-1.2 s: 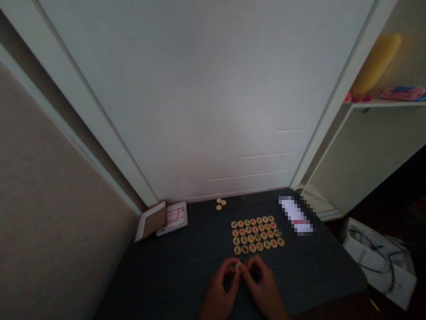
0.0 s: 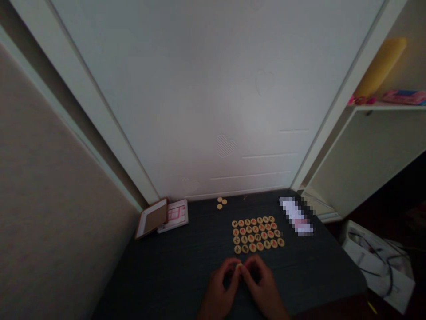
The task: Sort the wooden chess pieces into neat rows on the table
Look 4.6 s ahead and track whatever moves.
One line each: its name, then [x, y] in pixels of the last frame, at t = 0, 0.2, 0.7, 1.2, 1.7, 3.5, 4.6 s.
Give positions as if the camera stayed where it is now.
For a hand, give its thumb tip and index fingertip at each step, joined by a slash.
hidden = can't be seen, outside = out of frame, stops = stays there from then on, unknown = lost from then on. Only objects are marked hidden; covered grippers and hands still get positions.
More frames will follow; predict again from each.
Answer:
round wooden chess piece: [239, 266] [239, 266] [239, 265] [238, 266] [239, 267] [272, 204] [268, 212]
left hand: [240, 270]/[241, 264] [240, 267]/[242, 266] [241, 268]/[242, 263] [241, 269]/[242, 263] [239, 268]/[241, 265] [239, 269]/[238, 262] [233, 264]/[232, 258]
right hand: [241, 267]/[243, 272] [242, 268]/[242, 272] [241, 268]/[242, 270] [242, 268]/[242, 272] [242, 267]/[243, 271] [271, 205]/[269, 204] [268, 211]/[267, 212]

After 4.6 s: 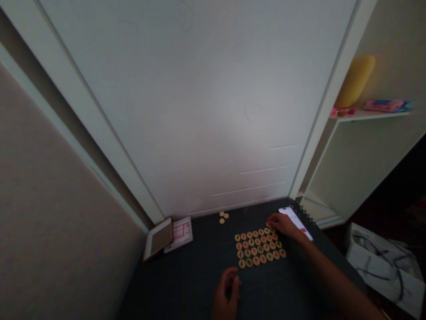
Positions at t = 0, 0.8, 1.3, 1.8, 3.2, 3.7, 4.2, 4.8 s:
round wooden chess piece: [222, 221] [222, 221] [222, 224] [219, 236] [241, 275] [240, 277] stops
left hand: [239, 279]/[238, 273] [225, 231]/[225, 228] [223, 225]/[223, 223] [219, 236]/[219, 232] [243, 275]/[242, 277] [244, 278]/[244, 276] [241, 279]/[243, 278] [241, 281]/[244, 280]
right hand: [269, 223]/[269, 224] [269, 243]/[266, 243] [274, 240]/[269, 233] [272, 230]/[267, 225] [245, 283]/[241, 276] [244, 282]/[240, 276] [243, 285]/[239, 277] [244, 282]/[241, 283]

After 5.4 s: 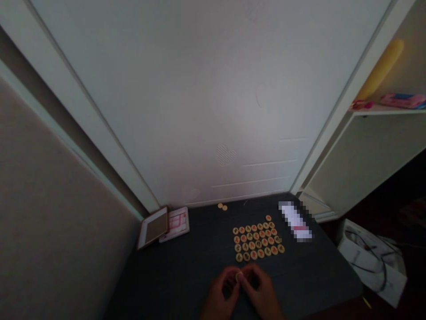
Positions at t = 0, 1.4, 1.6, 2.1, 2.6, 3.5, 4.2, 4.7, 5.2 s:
round wooden chess piece: [239, 275] [238, 278] [236, 277] [244, 264] [250, 234] [262, 216] stops
left hand: [241, 282]/[242, 275] [240, 278]/[242, 276] [240, 277]/[240, 276] [245, 260]/[249, 260] [254, 235]/[253, 233] [262, 216]/[262, 215] [263, 217]/[263, 216] [261, 212]/[262, 214] [224, 211]/[228, 207]
right hand: [239, 275]/[239, 278] [241, 278]/[238, 280] [243, 280]/[239, 279] [246, 271]/[243, 261] [275, 262]/[272, 252] [285, 238]/[278, 229] [278, 230]/[268, 217] [283, 232]/[272, 220] [276, 268]/[269, 263]

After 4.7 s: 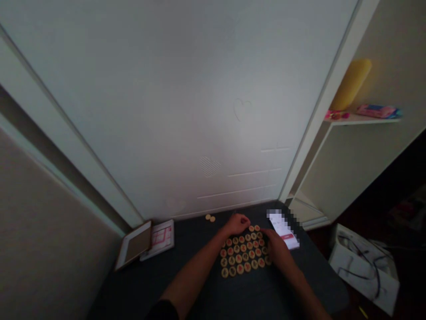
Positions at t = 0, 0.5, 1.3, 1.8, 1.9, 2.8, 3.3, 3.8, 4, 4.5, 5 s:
round wooden chess piece: [212, 219] [212, 219] [216, 252] [219, 286] [220, 291] [217, 294] [221, 296] [225, 294] [225, 295] [226, 295] [229, 294]
left hand: [249, 223]/[251, 225] [211, 223]/[215, 219] [217, 228]/[219, 225] [217, 283]/[222, 278] [218, 288]/[223, 284] [223, 297]/[224, 295] [224, 300]/[228, 295] [227, 301]/[229, 295] [228, 304]/[229, 296] [227, 296]/[227, 300] [232, 298]/[232, 296]
right hand: [272, 244]/[260, 231] [262, 285]/[255, 279] [253, 293]/[247, 288] [229, 297]/[226, 285] [225, 301]/[221, 289] [223, 306]/[217, 293] [226, 306]/[220, 292] [228, 299]/[223, 290] [227, 299]/[224, 293] [228, 299]/[225, 296] [230, 301]/[227, 295]

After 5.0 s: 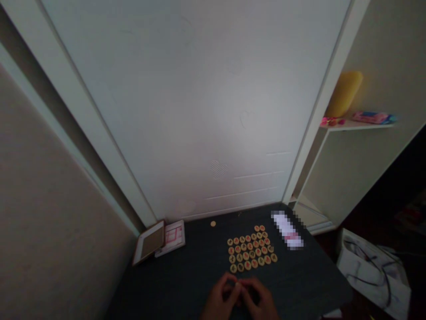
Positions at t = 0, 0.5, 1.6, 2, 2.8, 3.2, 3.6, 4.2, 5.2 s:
round wooden chess piece: [238, 284] [247, 222] [251, 226] [252, 225] [252, 226] stops
round wooden chess piece: [213, 224] [213, 224] [213, 224] [213, 224] [213, 224] [213, 224] [213, 224] hidden [233, 287]
left hand: [242, 284]/[241, 285] [250, 224]/[249, 224] [251, 226]/[252, 225] [251, 225]/[252, 225] [252, 227]/[252, 227] [251, 226]/[253, 227] [251, 227]/[252, 227] [217, 222]/[219, 220] [233, 289]/[233, 289]
right hand: [240, 288]/[237, 285] [269, 271]/[266, 267] [271, 271]/[267, 267] [273, 268]/[269, 264] [265, 238]/[255, 227] [266, 238]/[256, 227] [266, 237]/[256, 227] [267, 250]/[259, 241] [234, 293]/[231, 290]

